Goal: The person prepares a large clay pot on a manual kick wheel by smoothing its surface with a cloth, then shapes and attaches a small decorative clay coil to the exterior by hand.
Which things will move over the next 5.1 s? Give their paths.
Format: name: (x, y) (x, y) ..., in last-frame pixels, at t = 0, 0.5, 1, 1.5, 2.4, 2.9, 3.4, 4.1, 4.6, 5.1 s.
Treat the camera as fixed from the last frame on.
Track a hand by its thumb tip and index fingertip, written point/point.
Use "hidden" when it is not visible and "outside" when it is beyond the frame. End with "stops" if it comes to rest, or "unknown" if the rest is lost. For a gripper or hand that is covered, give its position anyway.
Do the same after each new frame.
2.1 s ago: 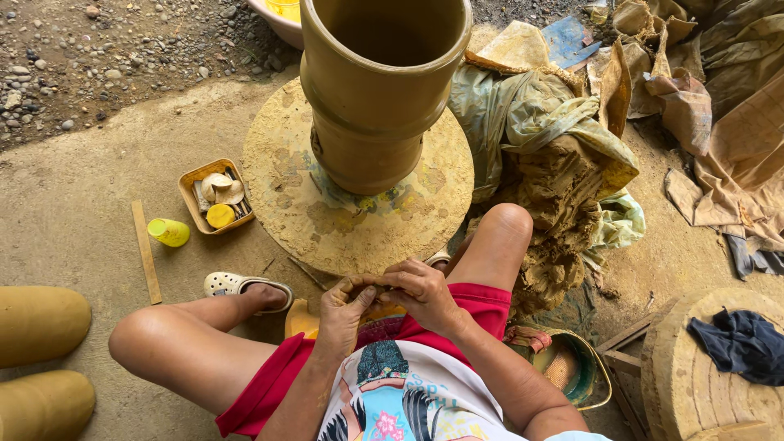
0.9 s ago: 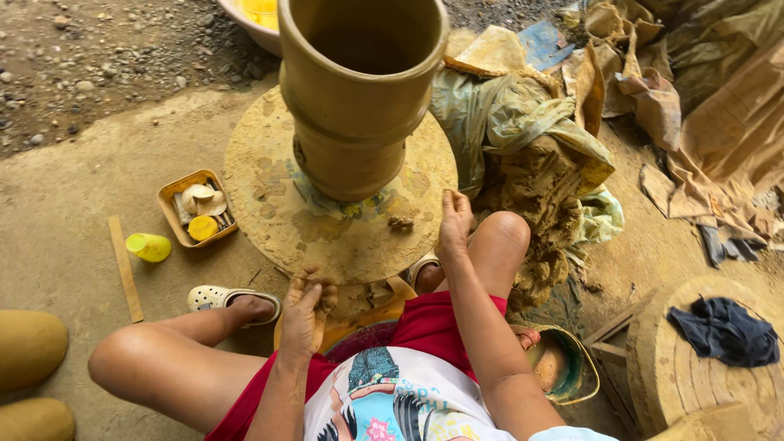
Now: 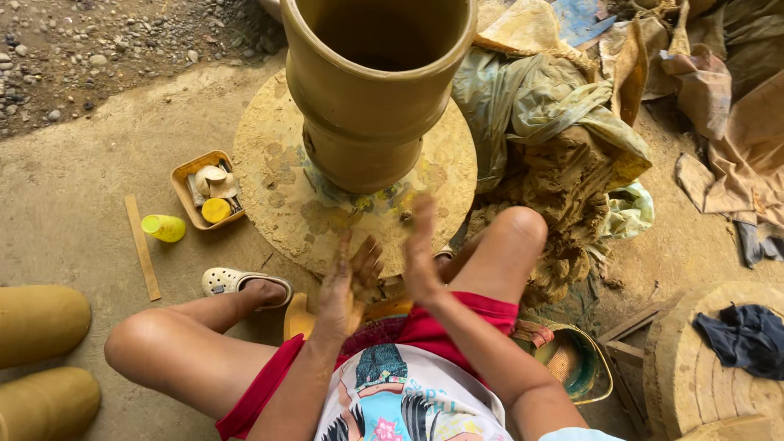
small clay lump: (405, 218) (405, 218) (405, 218) (405, 218) (411, 226) (413, 227) (394, 279) (412, 281) (407, 273) (425, 219)
small clay ball: hidden hidden hidden (398, 324) (361, 245) stops
left hand: (335, 261)/(347, 235) (350, 296)/(359, 226) (381, 327)/(374, 238) (369, 305)/(363, 229) (374, 247)/(362, 234) (380, 246)/(359, 226) (399, 284)/(393, 260) (402, 295)/(401, 277) (398, 290)/(394, 273) (332, 277)/(334, 263)
right hand: (415, 230)/(408, 208) (373, 303)/(378, 257) (408, 272)/(395, 242) (405, 269)/(382, 229) (417, 234)/(417, 207) (417, 240)/(410, 220) (408, 272)/(400, 262) (410, 283)/(413, 277) (412, 262)/(416, 259) (425, 212)/(430, 196)

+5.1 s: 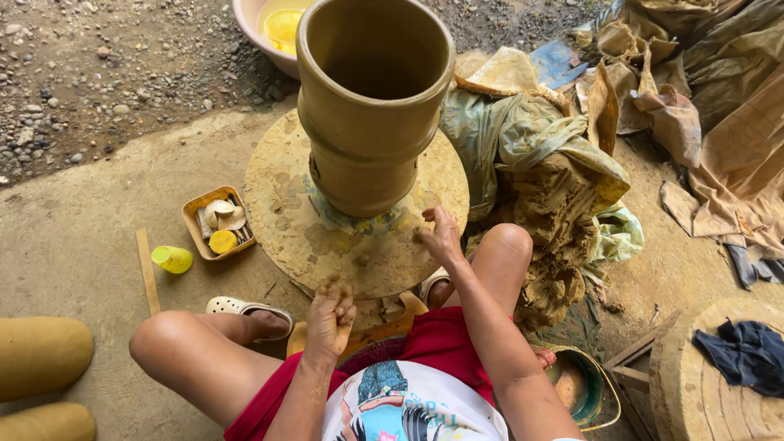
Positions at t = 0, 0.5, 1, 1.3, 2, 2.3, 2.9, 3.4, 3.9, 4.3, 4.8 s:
small clay lump: (421, 234) (425, 233) (432, 232) (432, 232) (432, 232) (432, 232) (430, 228) (405, 283) (408, 283) (430, 233) (425, 234)
small clay ball: (336, 300) (364, 301) (409, 302) (411, 304) (389, 307) (346, 276) (360, 260) stops
small clay ball: hidden hidden hidden hidden hidden hidden hidden hidden hidden (373, 284) (389, 290)
left hand: (337, 288)/(338, 275) (375, 280)/(385, 236) (392, 307)/(390, 232) (390, 304)/(391, 231) (355, 275)/(391, 264) (355, 279)/(355, 269) (356, 267)/(345, 250) (408, 287)/(407, 271) (401, 289)/(403, 275) (361, 274)/(377, 273) (360, 267)/(391, 243)
right hand: (421, 227)/(425, 213) (407, 281)/(415, 230) (426, 310)/(430, 257) (428, 313)/(431, 263) (413, 254)/(424, 212) (428, 231)/(436, 205) (426, 231)/(426, 221) (411, 286)/(409, 271) (410, 288)/(407, 275) (421, 241)/(421, 234) (377, 259)/(395, 226)

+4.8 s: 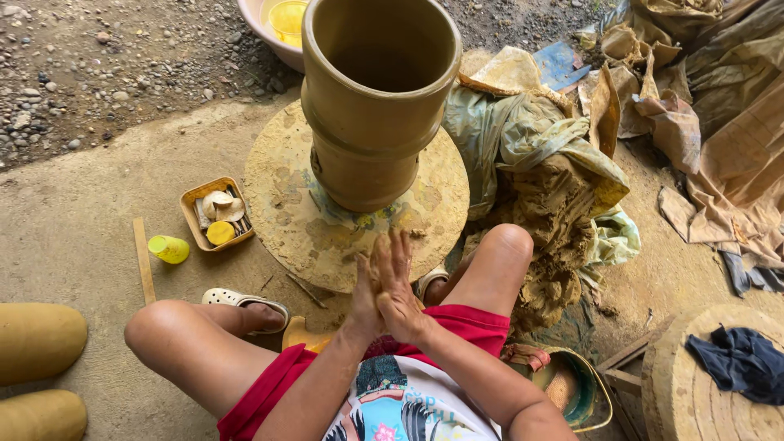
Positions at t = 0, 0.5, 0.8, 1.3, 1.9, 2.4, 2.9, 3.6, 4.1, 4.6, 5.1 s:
small clay lump: (418, 233) (418, 233) (418, 233) (418, 233) (417, 237) (416, 241) (390, 274) (413, 250) (418, 247) (424, 242) (424, 242)
small clay ball: (383, 287) (406, 294) (417, 298) (412, 288) (357, 239) (356, 246) stops
left hand: (354, 266)/(386, 242) (376, 283)/(389, 228) (382, 287)/(400, 235) (372, 264)/(404, 235) (370, 250)/(352, 225) (340, 250)/(340, 241) (391, 278)/(392, 266) (366, 268)/(369, 259) (333, 263)/(338, 263) (361, 271)/(384, 229) (364, 282)/(367, 223)
right hand: (371, 257)/(390, 225) (420, 277)/(413, 227) (431, 288)/(430, 238) (418, 287)/(431, 235) (418, 249)/(419, 226) (421, 238)/(415, 234) (393, 280)/(395, 267) (412, 244)/(408, 239) (409, 239)/(409, 226) (396, 272)/(404, 222) (405, 291)/(406, 239)

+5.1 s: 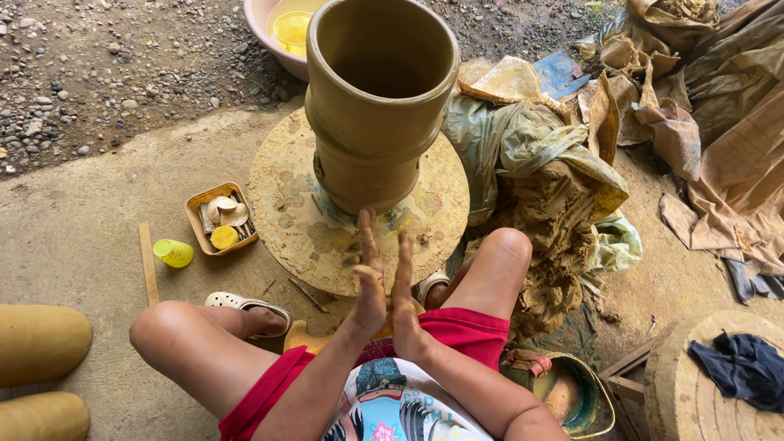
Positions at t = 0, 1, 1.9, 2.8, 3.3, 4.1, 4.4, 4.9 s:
small clay lump: (423, 238) (424, 241) (389, 267) hidden hidden (372, 248) stops
left hand: (363, 278)/(366, 220) (355, 275)/(361, 280) (373, 244)/(378, 228) (379, 279)/(408, 238) (377, 276)/(383, 220) (335, 283)/(353, 277) (343, 270)/(357, 254) (360, 279)/(356, 266)
right hand: (403, 287)/(404, 236) (429, 240)/(423, 223) (404, 276)/(409, 238) (419, 293)/(425, 237) (445, 311)/(427, 251) (492, 250)/(515, 218) (519, 242)/(533, 214) (525, 281)/(531, 273)

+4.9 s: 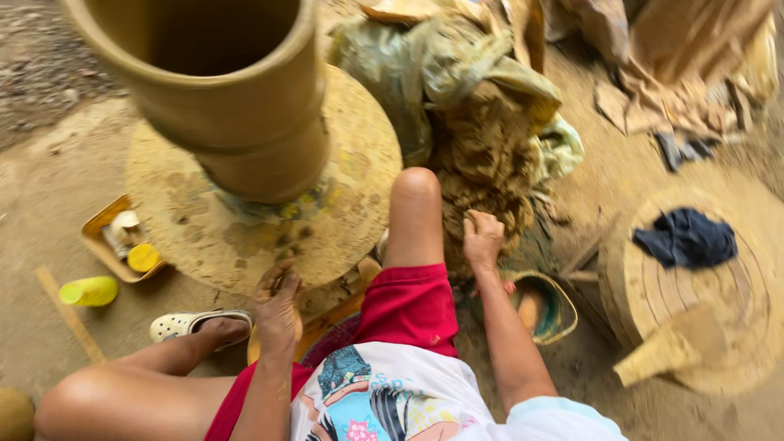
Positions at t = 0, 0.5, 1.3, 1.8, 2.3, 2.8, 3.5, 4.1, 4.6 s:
pinch of soft clay: hidden hidden (493, 165) (536, 201) (325, 288) (308, 305) (315, 305) (260, 345) hidden
left hand: (292, 275)/(283, 263) (268, 268)/(258, 254) (244, 272)/(234, 262) (254, 266)/(246, 253) (274, 300)/(267, 283) (312, 320)/(299, 296) (304, 309)/(307, 294) (239, 318)/(260, 313) (294, 287)/(320, 237)
right hand: (470, 217)/(474, 208) (478, 165)/(486, 145) (481, 184)/(481, 178) (532, 190)/(540, 189) (332, 286)/(323, 267) (322, 297)/(320, 286) (332, 297)/(328, 284) (474, 159)/(491, 137) (339, 312)/(331, 244)

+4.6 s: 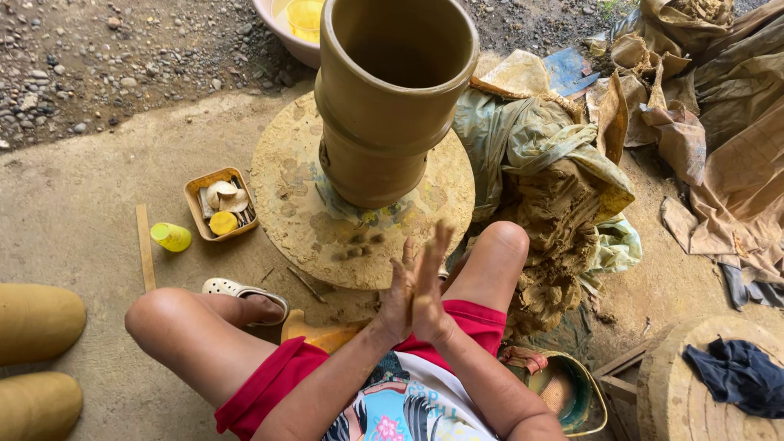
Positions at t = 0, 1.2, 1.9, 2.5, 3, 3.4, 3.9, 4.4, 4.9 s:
pinch of soft clay: hidden (411, 302) (406, 280) (409, 287) (407, 288) stops
left hand: (386, 262)/(409, 236) (383, 262)/(396, 214) (377, 253)/(408, 246) (400, 289)/(389, 258) (406, 291)/(391, 257) (400, 290)/(383, 252) (395, 289)/(373, 245) (402, 294)/(383, 248) (400, 291)/(380, 250)
right hand: (424, 291)/(432, 236) (429, 302)/(432, 246) (409, 289)/(414, 277) (410, 298)/(414, 276) (405, 299)/(411, 284) (404, 299)/(410, 285) (408, 296)/(412, 285) (404, 299)/(408, 286) (404, 302)/(409, 288)

